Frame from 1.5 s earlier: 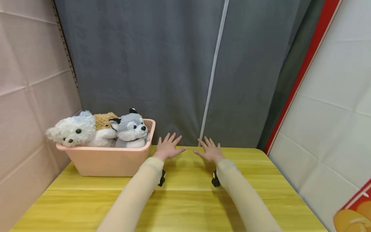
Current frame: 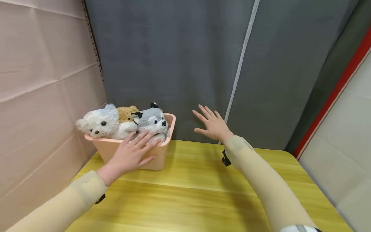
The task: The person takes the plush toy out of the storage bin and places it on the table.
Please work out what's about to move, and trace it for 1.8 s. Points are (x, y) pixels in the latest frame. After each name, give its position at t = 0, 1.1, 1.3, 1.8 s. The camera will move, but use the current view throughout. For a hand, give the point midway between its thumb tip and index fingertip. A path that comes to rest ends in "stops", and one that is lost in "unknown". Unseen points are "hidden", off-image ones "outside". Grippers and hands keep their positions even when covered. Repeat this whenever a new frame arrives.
left hand: (157, 150) (140, 145) stops
right hand: (193, 121) (156, 121) (151, 121) (150, 125)

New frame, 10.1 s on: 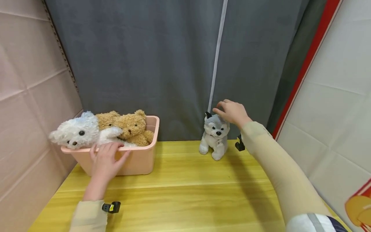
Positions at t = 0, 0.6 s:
right hand: (216, 109) (189, 98)

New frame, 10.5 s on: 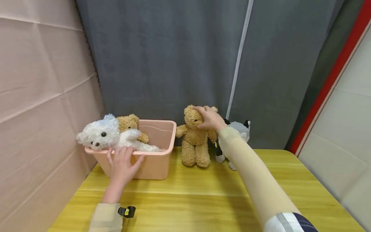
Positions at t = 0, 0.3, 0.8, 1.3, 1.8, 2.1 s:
brown teddy bear: (196, 137) (195, 138) (194, 143) stops
right hand: (195, 117) (193, 120) (192, 130) (193, 127) (195, 117) (189, 108)

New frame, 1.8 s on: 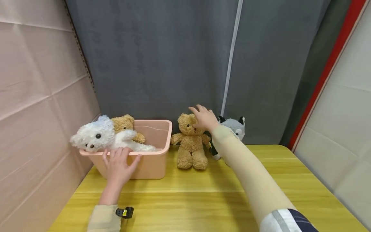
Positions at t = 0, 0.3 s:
right hand: (190, 116) (184, 106)

